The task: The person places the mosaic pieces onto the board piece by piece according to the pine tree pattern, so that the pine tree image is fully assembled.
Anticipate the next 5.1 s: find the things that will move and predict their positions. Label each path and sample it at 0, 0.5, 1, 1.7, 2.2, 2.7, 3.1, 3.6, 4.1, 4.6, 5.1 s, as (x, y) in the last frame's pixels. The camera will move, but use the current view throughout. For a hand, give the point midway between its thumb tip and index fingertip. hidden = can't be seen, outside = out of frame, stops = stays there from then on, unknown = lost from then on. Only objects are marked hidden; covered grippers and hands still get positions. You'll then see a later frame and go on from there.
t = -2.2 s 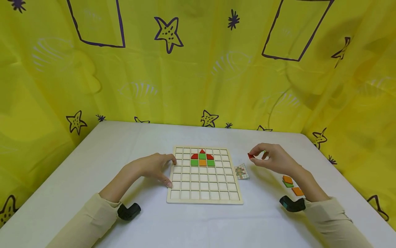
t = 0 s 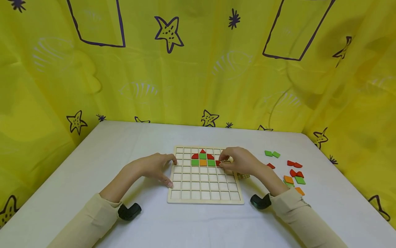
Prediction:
red mosaic piece: (271, 166) (271, 166) (271, 166) (271, 166) (269, 166) (267, 166) (266, 167) (256, 159) (243, 153) (231, 151) (217, 151)
right hand: (223, 165) (241, 161) (261, 163) (273, 167) (271, 168) (268, 169) (267, 171) (259, 163) (246, 157) (234, 154) (219, 154)

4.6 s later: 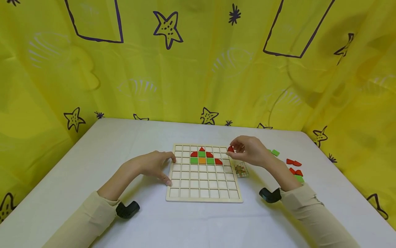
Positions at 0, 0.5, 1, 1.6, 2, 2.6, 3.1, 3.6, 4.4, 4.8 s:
red mosaic piece: (231, 149) (216, 149) (203, 150) (187, 157) (186, 158) stops
right hand: (233, 153) (218, 152) (205, 155) (189, 161) (188, 162) (189, 161) (190, 162) (205, 156) (239, 155) (253, 154)

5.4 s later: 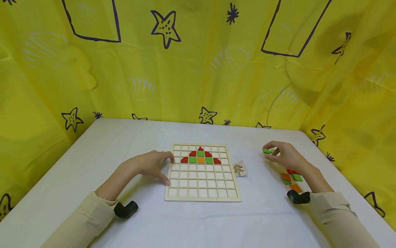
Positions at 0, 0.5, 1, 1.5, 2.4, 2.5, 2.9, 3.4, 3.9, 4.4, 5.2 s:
green square mosaic piece: (267, 151) (267, 151) (266, 151) (259, 150) (233, 154) (229, 156) (215, 159) (202, 164) stops
right hand: (268, 154) (268, 152) (269, 152) (263, 153) (237, 158) (234, 159) (219, 162) (207, 167) (206, 170) (210, 170) (217, 171)

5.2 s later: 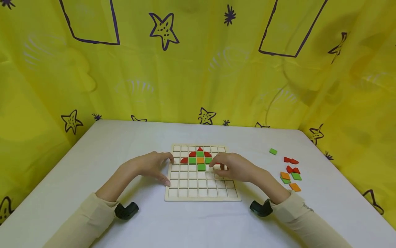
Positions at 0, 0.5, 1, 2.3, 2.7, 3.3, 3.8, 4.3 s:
right hand: (216, 171) (209, 173) (231, 168) (291, 166) (296, 165) (298, 172) stops

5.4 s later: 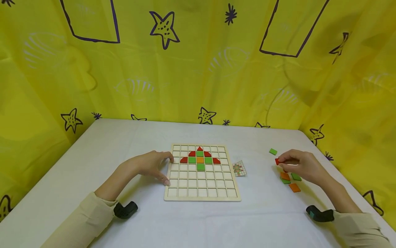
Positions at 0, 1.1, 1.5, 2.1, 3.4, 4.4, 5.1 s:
red mosaic piece: (278, 162) (239, 157) (227, 158) (213, 168) (208, 167) stops
right hand: (284, 165) (245, 161) (233, 162) (221, 167) (212, 170) (241, 158) (272, 160)

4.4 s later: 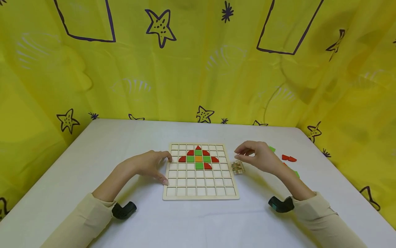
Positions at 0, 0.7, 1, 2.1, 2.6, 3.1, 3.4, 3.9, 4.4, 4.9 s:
red mosaic piece: (285, 167) (285, 167) (285, 167) (283, 166) (281, 165) (271, 159) (263, 157) (246, 154) (229, 153) (213, 155)
right hand: (239, 156) (270, 157) (282, 160) (286, 167) (284, 168) (276, 162) (267, 159) (251, 156) (233, 155) (217, 157)

